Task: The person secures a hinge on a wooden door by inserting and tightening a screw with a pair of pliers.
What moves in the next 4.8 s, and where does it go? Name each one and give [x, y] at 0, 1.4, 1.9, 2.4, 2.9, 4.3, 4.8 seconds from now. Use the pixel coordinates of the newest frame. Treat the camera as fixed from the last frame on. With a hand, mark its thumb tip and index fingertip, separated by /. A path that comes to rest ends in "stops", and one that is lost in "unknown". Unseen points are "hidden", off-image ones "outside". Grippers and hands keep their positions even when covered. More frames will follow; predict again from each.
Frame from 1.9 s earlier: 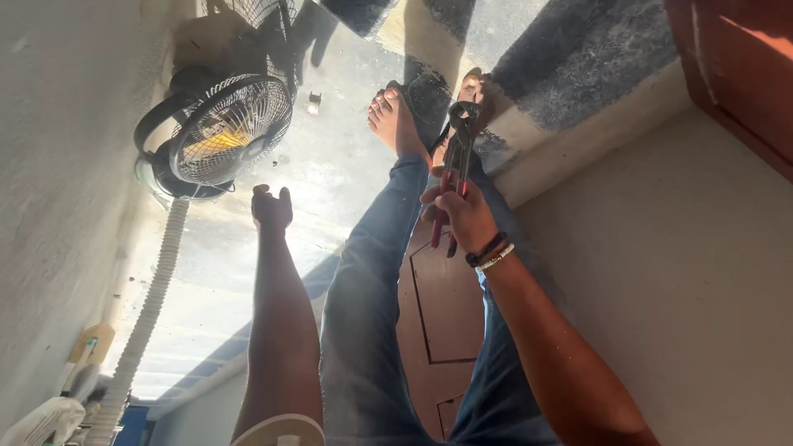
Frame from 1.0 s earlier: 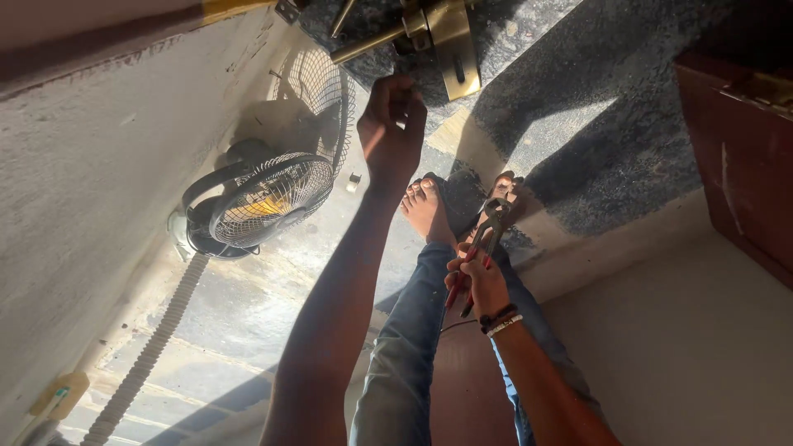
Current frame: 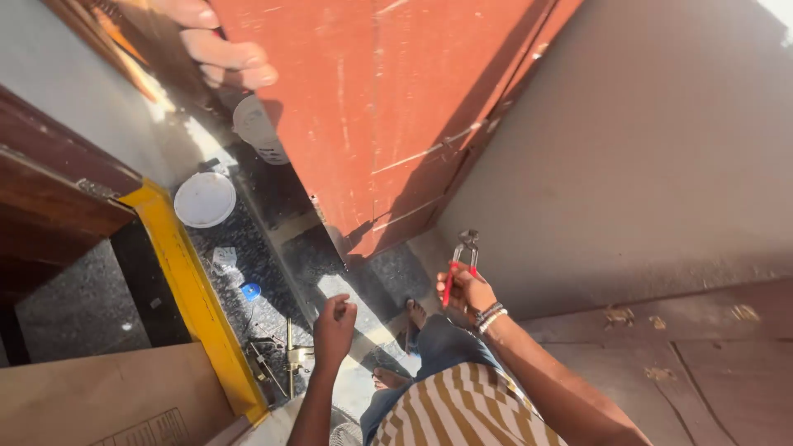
red-handled pincer pliers: [462, 260] [432, 181] [426, 170] [432, 196] [445, 145] [451, 161] [456, 149]
left hand: [354, 306]/[346, 297] [340, 260]/[340, 251] [335, 264]/[335, 255] [392, 216]/[395, 206] [436, 151]/[443, 149] [434, 159]/[439, 157] [436, 145]/[444, 150]
right hand: [457, 270]/[451, 263] [418, 185]/[421, 174] [413, 170]/[412, 161] [435, 221]/[428, 200] [469, 156]/[456, 153] [504, 165]/[471, 167] [488, 159]/[464, 158]

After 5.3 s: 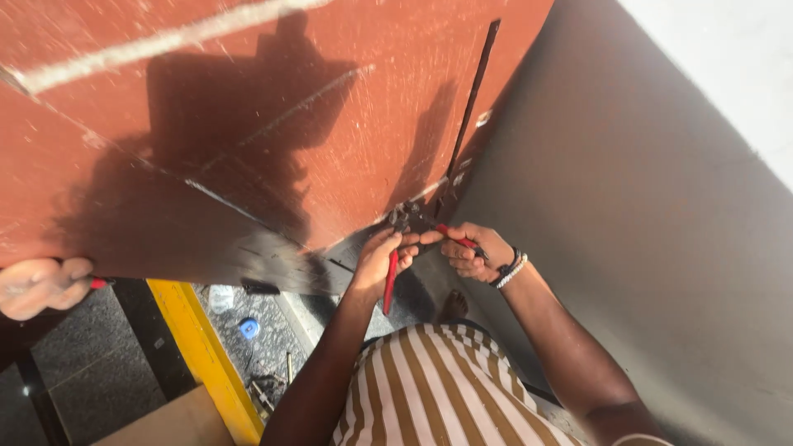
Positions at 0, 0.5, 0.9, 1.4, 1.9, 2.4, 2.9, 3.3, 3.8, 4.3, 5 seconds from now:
red-handled pincer pliers: [414, 235] [418, 235] [420, 241] [421, 240] [422, 246] [428, 247] [429, 253] [424, 260] [431, 258] [441, 267] [427, 264]
small metal screw fastener: [404, 208] [399, 209] [399, 212] [401, 210] [404, 213] [407, 212] [409, 212] [408, 213] [411, 211] [412, 222] [409, 227]
left hand: [396, 235]/[405, 231] [405, 227]/[420, 221] [409, 224]/[425, 213] [411, 225]/[425, 213] [417, 217]/[427, 215] [423, 217]/[429, 216] [424, 221]/[435, 224] [458, 226]/[456, 243] [445, 255]/[437, 235] [451, 265]/[443, 241] [423, 263]/[431, 250]
right hand: [453, 229]/[432, 242] [456, 234]/[434, 244] [454, 235]/[432, 250] [452, 236]/[431, 250] [448, 240]/[433, 257] [465, 254]/[406, 284] [450, 258]/[421, 282] [435, 269]/[428, 278] [484, 258]/[441, 298] [485, 274]/[435, 289] [473, 267]/[464, 281]

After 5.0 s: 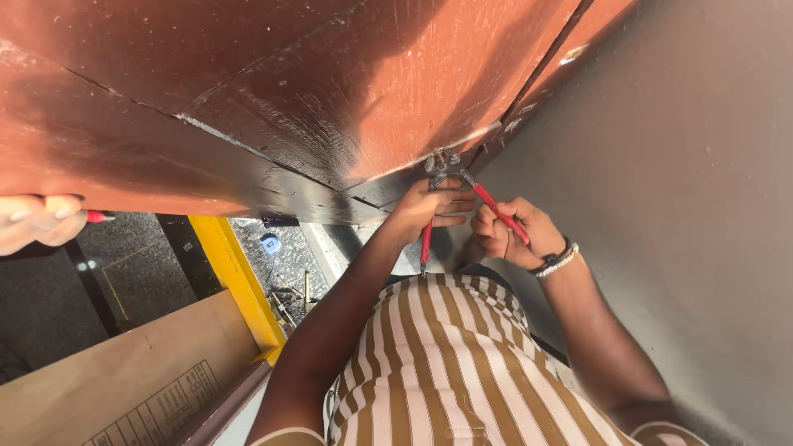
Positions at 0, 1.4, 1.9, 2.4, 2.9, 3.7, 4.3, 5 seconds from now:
red-handled pincer pliers: [454, 198] [453, 198] [453, 188] [449, 190] [457, 189] [447, 183] [440, 194] [457, 194]
left hand: [449, 197]/[460, 184] [449, 157]/[466, 163] [445, 166]/[470, 160] [451, 171]/[460, 162] [450, 176]/[472, 169] [443, 174]/[461, 165] [441, 180]/[461, 174] [437, 189]/[445, 191]
right hand: [504, 206]/[492, 221] [487, 224]/[436, 236] [494, 192]/[480, 200] [496, 212]/[434, 239] [510, 202]/[477, 205] [515, 181]/[487, 188] [474, 207]/[417, 219] [495, 206]/[479, 218]

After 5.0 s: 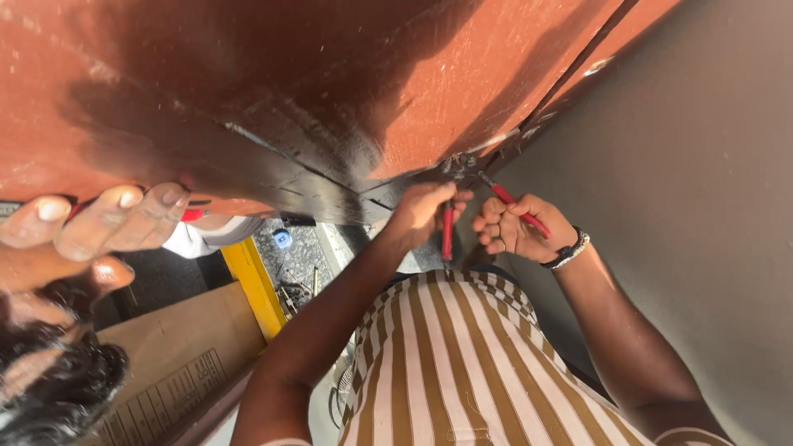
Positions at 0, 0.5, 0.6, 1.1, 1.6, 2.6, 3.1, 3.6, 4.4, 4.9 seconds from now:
red-handled pincer pliers: [471, 195] [469, 195] [471, 196] [462, 195] [462, 207] [471, 198] [494, 187] [502, 185] [469, 196] [465, 191]
small metal screw fastener: [458, 159] [451, 162] [455, 160] [448, 155] [444, 161] [458, 150] [474, 152] [470, 154] [437, 151] [437, 151]
left hand: [450, 190]/[457, 192] [448, 183]/[461, 187] [450, 182]/[463, 187] [446, 175]/[458, 180] [487, 169]/[482, 193] [479, 185]/[488, 178] [502, 193]/[511, 170] [501, 168]/[508, 163] [488, 164]/[478, 176] [472, 167]/[477, 167]
right hand: [510, 207]/[494, 219] [552, 187]/[475, 207] [546, 193]/[460, 219] [512, 192]/[443, 228] [494, 190]/[438, 218] [513, 200]/[454, 224] [533, 209]/[497, 215] [539, 206]/[517, 215] [462, 231]/[474, 219] [553, 189]/[484, 224]

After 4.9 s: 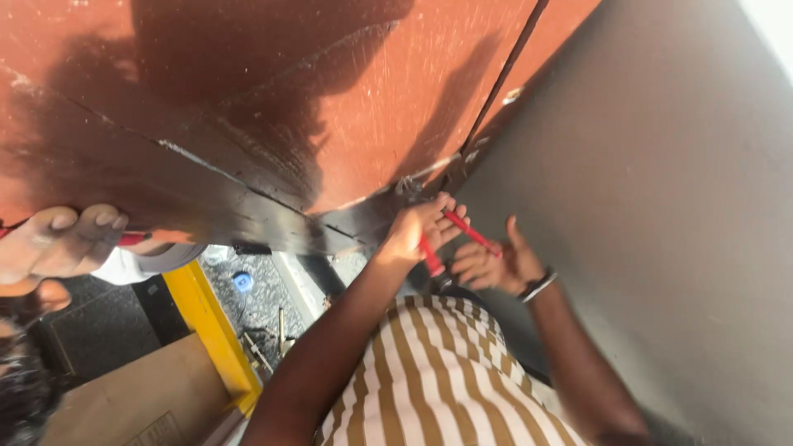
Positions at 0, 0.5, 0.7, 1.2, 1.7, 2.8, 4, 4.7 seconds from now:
red-handled pincer pliers: [436, 225] [451, 221] [442, 222] [428, 216] [430, 221] [420, 223] [320, 284] [234, 258]
red-brown wooden door: [273, 118] [273, 118] [273, 118] [273, 118] [273, 118] [273, 118] [273, 118] [183, 129]
small metal screw fastener: [406, 185] [431, 186] [423, 183] [417, 175] [411, 171] [400, 172] [420, 155] [418, 153]
left hand: [440, 202]/[445, 202] [432, 207]/[456, 200] [427, 192]/[458, 196] [450, 189]/[452, 194] [417, 189]/[433, 188] [420, 196]/[432, 194] [322, 282]/[323, 266] [245, 237]/[229, 233]
right hand: [517, 217]/[458, 255] [479, 238]/[434, 254] [456, 248]/[437, 260] [429, 270]/[464, 218] [454, 235]/[422, 252] [428, 256]/[417, 251] [410, 155]/[411, 165] [410, 155]/[399, 171]

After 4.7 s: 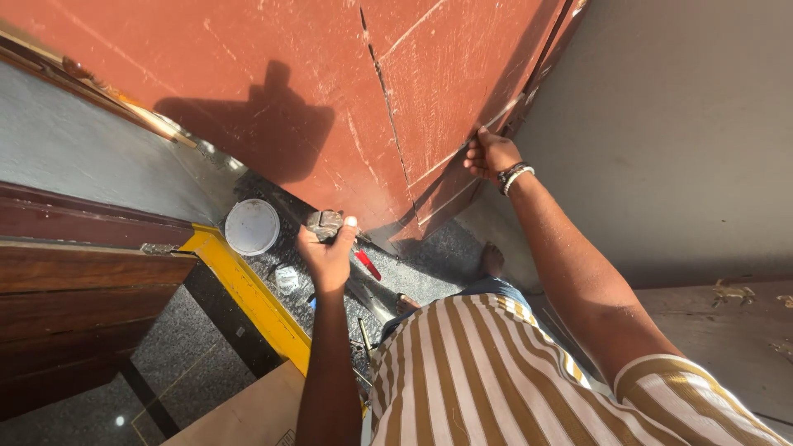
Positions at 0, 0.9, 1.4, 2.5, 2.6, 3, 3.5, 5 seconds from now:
red-handled pincer pliers: [343, 242] [343, 235] [344, 232] [360, 231] [359, 231] [356, 229] [356, 231] [378, 251]
red-brown wooden door: [347, 93] [337, 98] [349, 97] [404, 110] [400, 108] [390, 112] [364, 113] [362, 110]
left hand: [351, 220]/[336, 218] [357, 218]/[336, 204] [350, 211]/[335, 204] [372, 211]/[359, 207] [371, 212]/[358, 208] [366, 211]/[353, 206] [364, 211]/[348, 208] [390, 230]/[327, 220]
right hand: [483, 127]/[473, 145] [487, 129]/[476, 144] [473, 139]/[479, 143] [488, 139]/[491, 144] [489, 145]/[495, 144] [491, 129]/[482, 146] [486, 128]/[481, 143] [490, 122]/[480, 141]

